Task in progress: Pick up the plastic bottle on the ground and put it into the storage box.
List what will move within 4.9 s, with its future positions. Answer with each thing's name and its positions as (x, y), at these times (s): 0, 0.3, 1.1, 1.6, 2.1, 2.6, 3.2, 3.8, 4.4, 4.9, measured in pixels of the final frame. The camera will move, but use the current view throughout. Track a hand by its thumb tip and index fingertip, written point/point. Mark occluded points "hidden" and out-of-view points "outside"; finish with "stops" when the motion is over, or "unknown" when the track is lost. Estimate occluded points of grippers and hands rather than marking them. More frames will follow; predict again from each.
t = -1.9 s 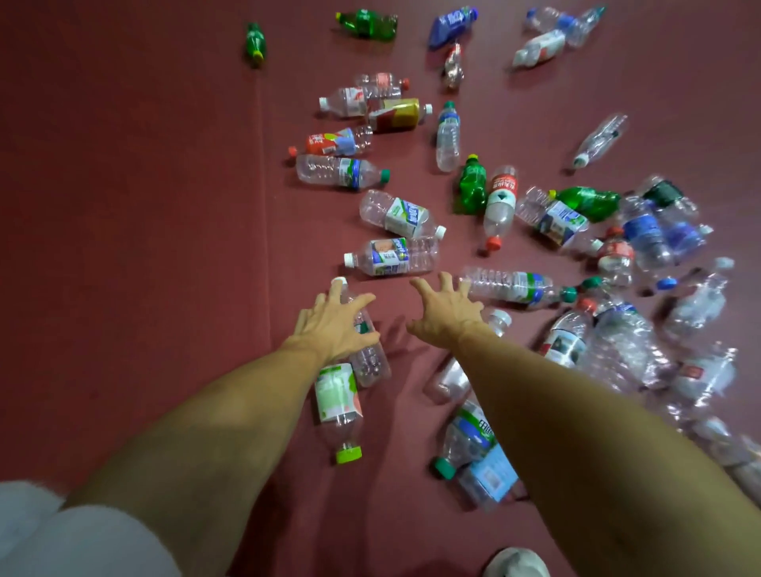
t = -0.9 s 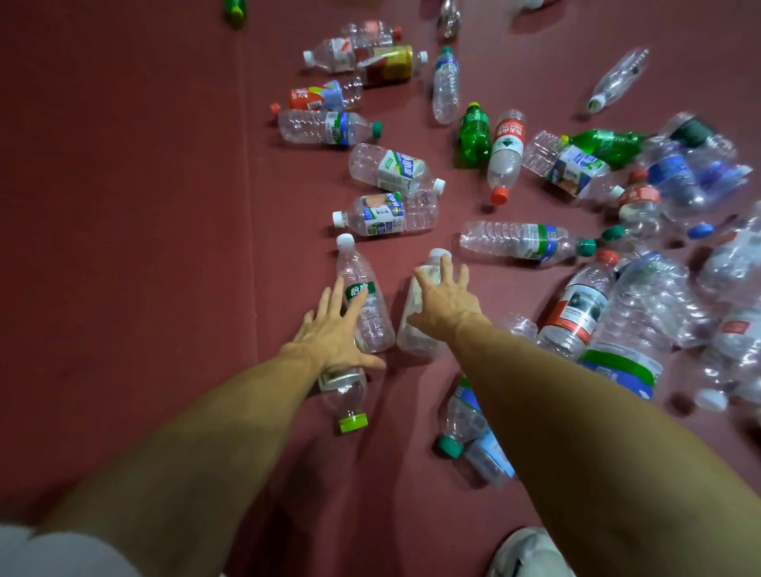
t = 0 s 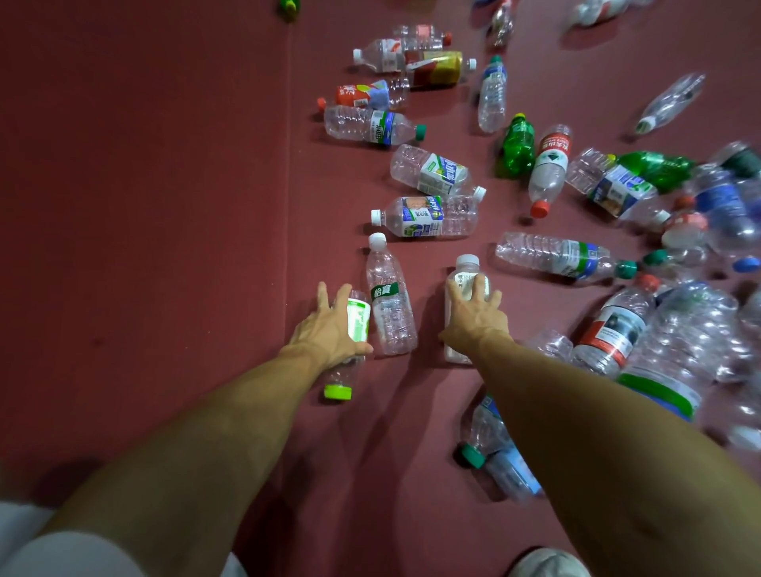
clear bottle with lime cap and green-white label: (350, 339) (355, 326) (365, 324) (368, 243) hidden hidden hidden hidden hidden hidden
frosted bottle with white cap and white label: (465, 309) (460, 307) (461, 310) (481, 218) hidden hidden hidden hidden hidden hidden
left hand: (372, 351)/(345, 282) (369, 346)/(354, 289) (380, 342)/(375, 283) (379, 242)/(372, 159) unknown
right hand: (448, 332)/(451, 280) (453, 333)/(448, 283) (450, 336)/(444, 283) (475, 236)/(462, 163) unknown

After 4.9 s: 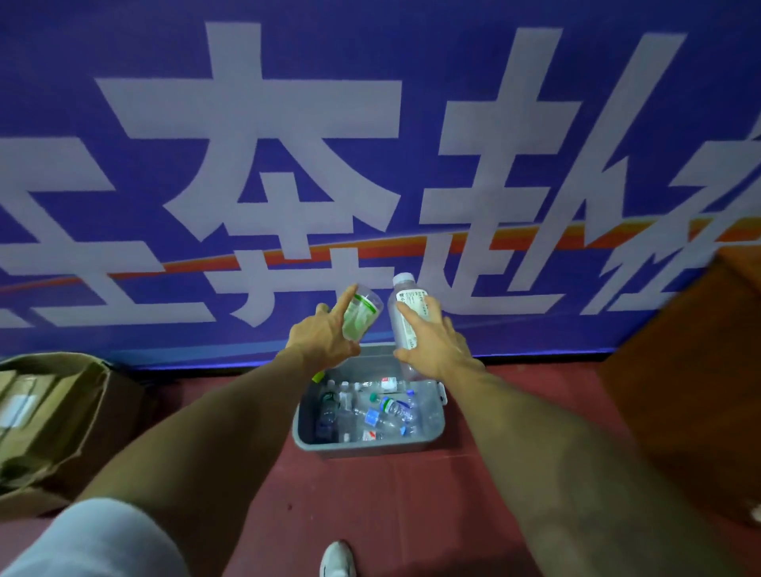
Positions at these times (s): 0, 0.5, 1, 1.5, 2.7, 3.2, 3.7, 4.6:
clear bottle with lime cap and green-white label: (352, 324) (339, 400) (339, 400) (339, 400) hidden hidden hidden hidden
frosted bottle with white cap and white label: (410, 324) (387, 396) (387, 396) (387, 396) hidden hidden hidden hidden
left hand: (360, 344)/(353, 280) (361, 303)/(354, 264) (401, 265)/(399, 227) (536, 347)/(570, 303) unknown
right hand: (396, 350)/(401, 299) (395, 315)/(405, 285) (434, 280)/(450, 250) (576, 399)/(637, 371) unknown

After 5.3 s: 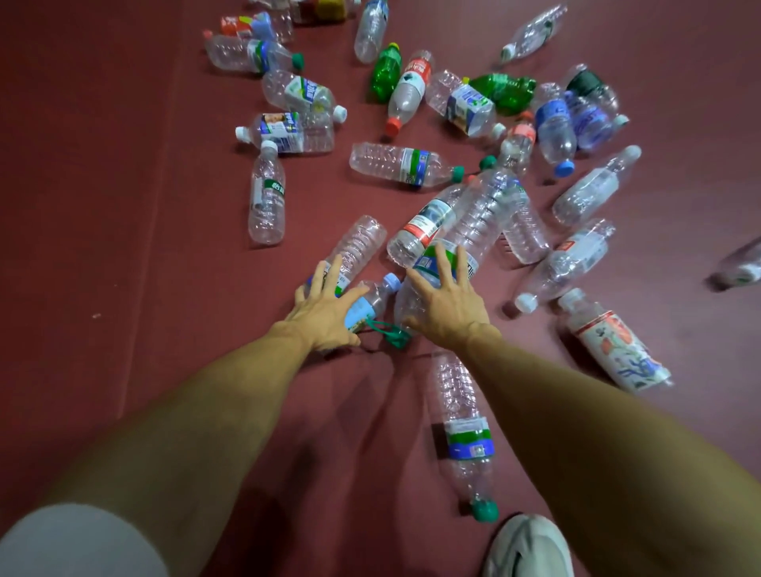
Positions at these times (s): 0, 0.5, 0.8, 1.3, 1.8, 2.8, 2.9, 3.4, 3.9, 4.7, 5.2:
small bottle with light blue label and cap: (359, 310) (355, 329) (354, 338) (350, 335) (369, 325) hidden hidden hidden hidden hidden hidden
large clear bottle with green cap and carry handle: (452, 252) (463, 258) (463, 270) (453, 277) (452, 282) hidden hidden hidden hidden hidden hidden
left hand: (357, 339)/(365, 282) (355, 342)/(361, 304) (375, 344)/(361, 294) (365, 337)/(362, 292) (375, 332)/(381, 290) unknown
right hand: (404, 312)/(411, 266) (413, 316)/(436, 277) (418, 315)/(431, 284) (413, 301)/(450, 242) (408, 306)/(442, 254) unknown

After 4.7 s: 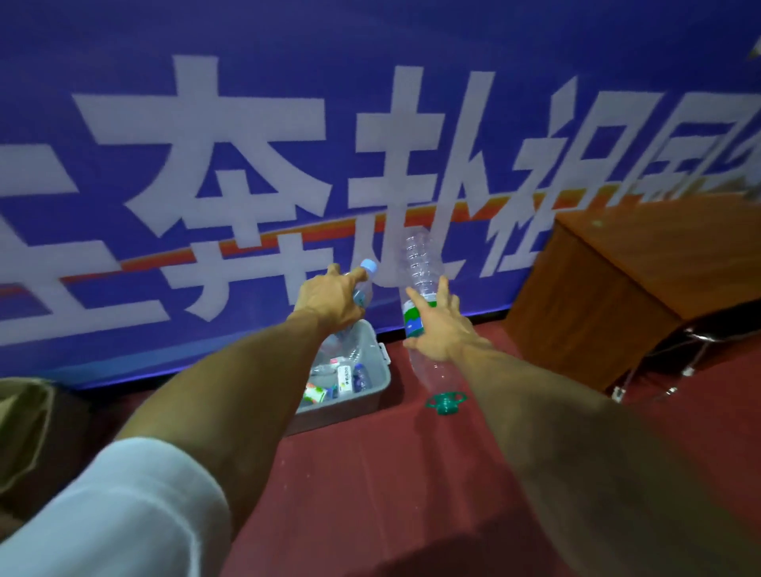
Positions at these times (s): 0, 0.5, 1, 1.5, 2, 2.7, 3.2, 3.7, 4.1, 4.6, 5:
small bottle with light blue label and cap: (356, 300) (313, 288) (319, 345) (314, 366) (307, 398) (307, 398) (307, 398) hidden hidden hidden hidden
large clear bottle with green cap and carry handle: (426, 314) (366, 297) (364, 329) (352, 352) (342, 376) (342, 376) (342, 376) hidden hidden hidden hidden
left hand: (363, 305)/(363, 272) (325, 285)/(319, 260) (328, 344)/(323, 327) (317, 369)/(317, 353) (313, 365)/(309, 349) (333, 303)/(327, 290) (360, 219)/(356, 200) (531, 288)/(548, 258) outside unknown
right hand: (407, 341)/(410, 283) (344, 300)/(350, 259) (348, 341)/(354, 312) (331, 363)/(344, 341) (333, 369)/(340, 352) (353, 306)/(358, 292) (390, 228)/(405, 211) (569, 340)/(619, 331) outside unknown

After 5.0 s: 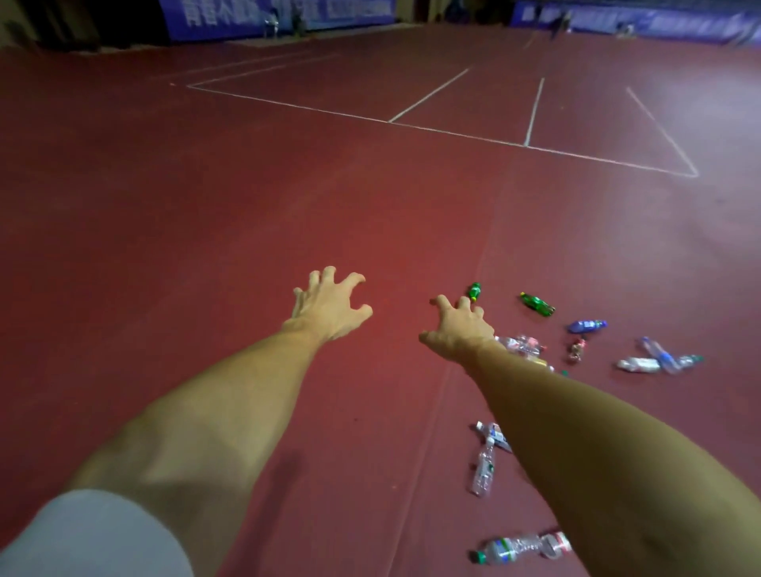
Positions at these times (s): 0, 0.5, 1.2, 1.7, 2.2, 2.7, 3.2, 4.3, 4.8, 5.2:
clear bottle with white cap and red-white label: (514, 346) (514, 346) (514, 346) (514, 346) (514, 346) (514, 346) (516, 347) (514, 347) (546, 312) (586, 259)
bottle with gold-red label and white cap: (537, 363) (537, 363) (537, 363) (537, 363) (537, 363) (537, 363) (530, 362) (531, 367) (557, 335) (596, 287)
left hand: (366, 306)/(361, 277) (455, 240)/(455, 224) (516, 205)/(521, 195) (555, 207)/(562, 200) (540, 262)/(546, 256) (514, 336)/(525, 329) (510, 348)/(523, 345) (508, 350)/(518, 346) (539, 316)/(556, 310) (576, 263)/(602, 259)
right hand: (422, 334)/(433, 301) (480, 258)/(490, 239) (532, 220)/(543, 209) (564, 223)/(577, 217) (545, 274)/(557, 267) (520, 344)/(536, 344) (518, 353)/(535, 354) (517, 360)/(536, 358) (542, 331)/(561, 325) (576, 275)/(604, 273)

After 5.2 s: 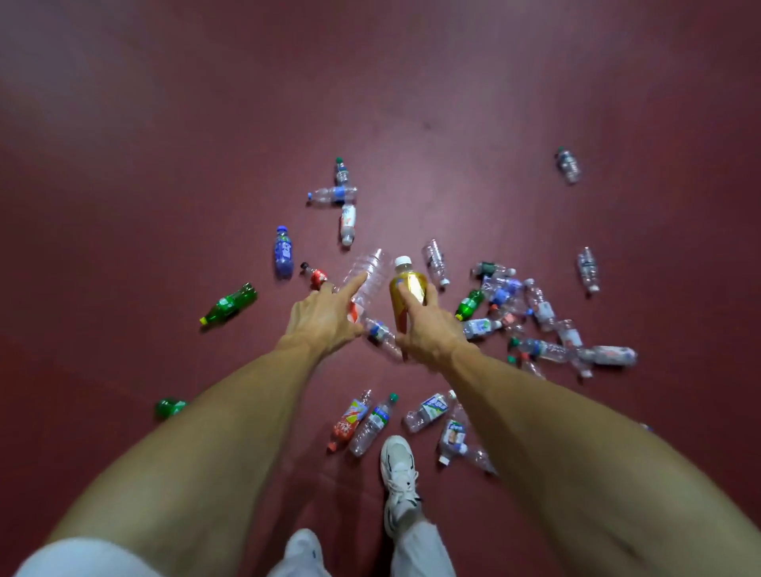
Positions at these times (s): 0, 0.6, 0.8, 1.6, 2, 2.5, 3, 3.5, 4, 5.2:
clear bottle with white cap and red-white label: (357, 295) outside outside outside outside hidden outside outside outside hidden
bottle with gold-red label and white cap: (409, 301) outside outside outside outside hidden outside outside outside hidden
left hand: (361, 319)/(365, 268) outside outside outside unknown
right hand: (395, 334)/(399, 280) outside outside unknown

